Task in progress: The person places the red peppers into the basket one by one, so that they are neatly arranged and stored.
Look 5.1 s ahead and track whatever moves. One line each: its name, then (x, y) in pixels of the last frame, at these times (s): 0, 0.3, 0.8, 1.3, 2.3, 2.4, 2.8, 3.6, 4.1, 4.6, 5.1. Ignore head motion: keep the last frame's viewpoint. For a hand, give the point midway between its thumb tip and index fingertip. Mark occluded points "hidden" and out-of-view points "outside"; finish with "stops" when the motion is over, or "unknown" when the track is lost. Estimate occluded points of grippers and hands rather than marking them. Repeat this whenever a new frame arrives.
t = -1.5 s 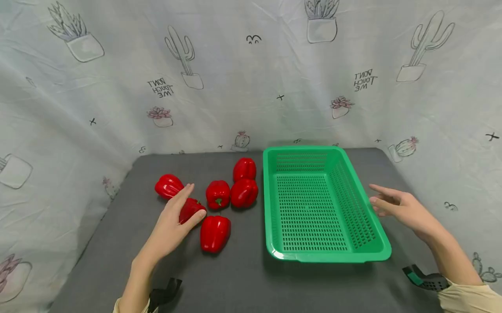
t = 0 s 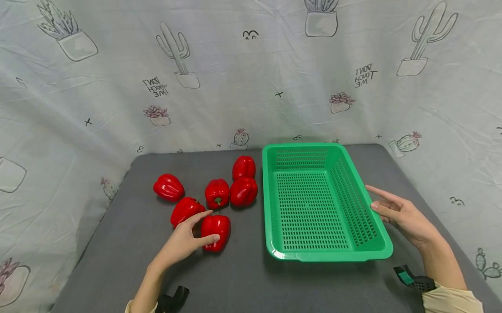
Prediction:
red bell pepper: (216, 233) (216, 233) (215, 235) (215, 235) (216, 233) (215, 231) (225, 210) (260, 184) (284, 171) (309, 162) (318, 164)
left hand: (211, 226) (211, 227) (213, 228) (213, 229) (213, 228) (214, 225) (225, 207) (261, 176) (285, 165) (312, 155) (320, 157)

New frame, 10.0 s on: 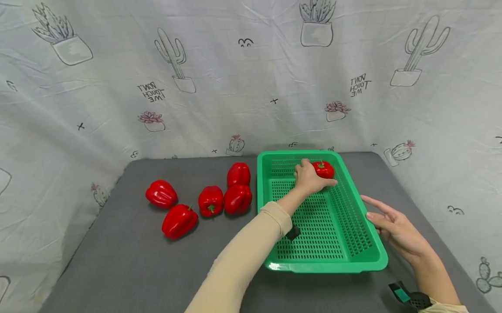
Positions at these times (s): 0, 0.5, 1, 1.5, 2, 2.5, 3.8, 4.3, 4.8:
left hand: (321, 171) (304, 170) (190, 208) (158, 211) (155, 213) (164, 216) (176, 221) stops

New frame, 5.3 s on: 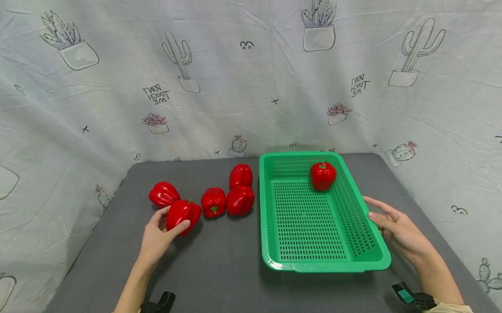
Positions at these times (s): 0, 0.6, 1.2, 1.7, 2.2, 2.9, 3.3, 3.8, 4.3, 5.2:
red bell pepper: (184, 217) (184, 215) (185, 213) (186, 213) (187, 212) (211, 201) (221, 197) (234, 189) (262, 182) (292, 184)
left hand: (176, 216) (175, 215) (176, 214) (177, 215) (177, 215) (200, 200) (210, 193) (223, 184) (254, 176) (288, 179)

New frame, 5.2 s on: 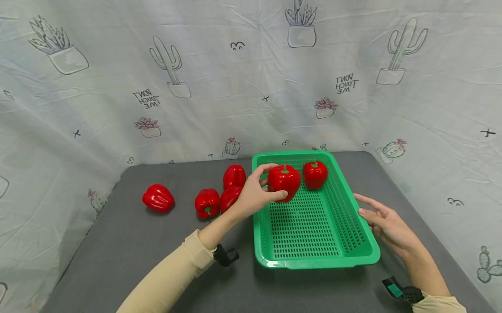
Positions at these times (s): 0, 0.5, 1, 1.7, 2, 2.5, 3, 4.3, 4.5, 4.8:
red bell pepper: (284, 183) (300, 188) (309, 195) (315, 187) (314, 178) (328, 172) (324, 182) (322, 199) stops
left hand: (280, 178) (297, 187) (306, 193) (311, 184) (311, 177) (323, 171) (320, 181) (316, 198) stops

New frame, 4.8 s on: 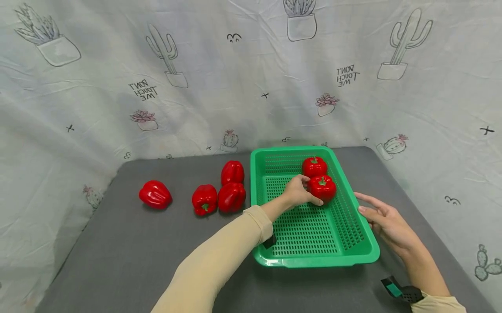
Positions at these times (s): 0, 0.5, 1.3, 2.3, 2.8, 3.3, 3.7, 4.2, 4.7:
left hand: (316, 191) (317, 190) (319, 158) (199, 187) (153, 193) (130, 185) (132, 188) (133, 189) (137, 192)

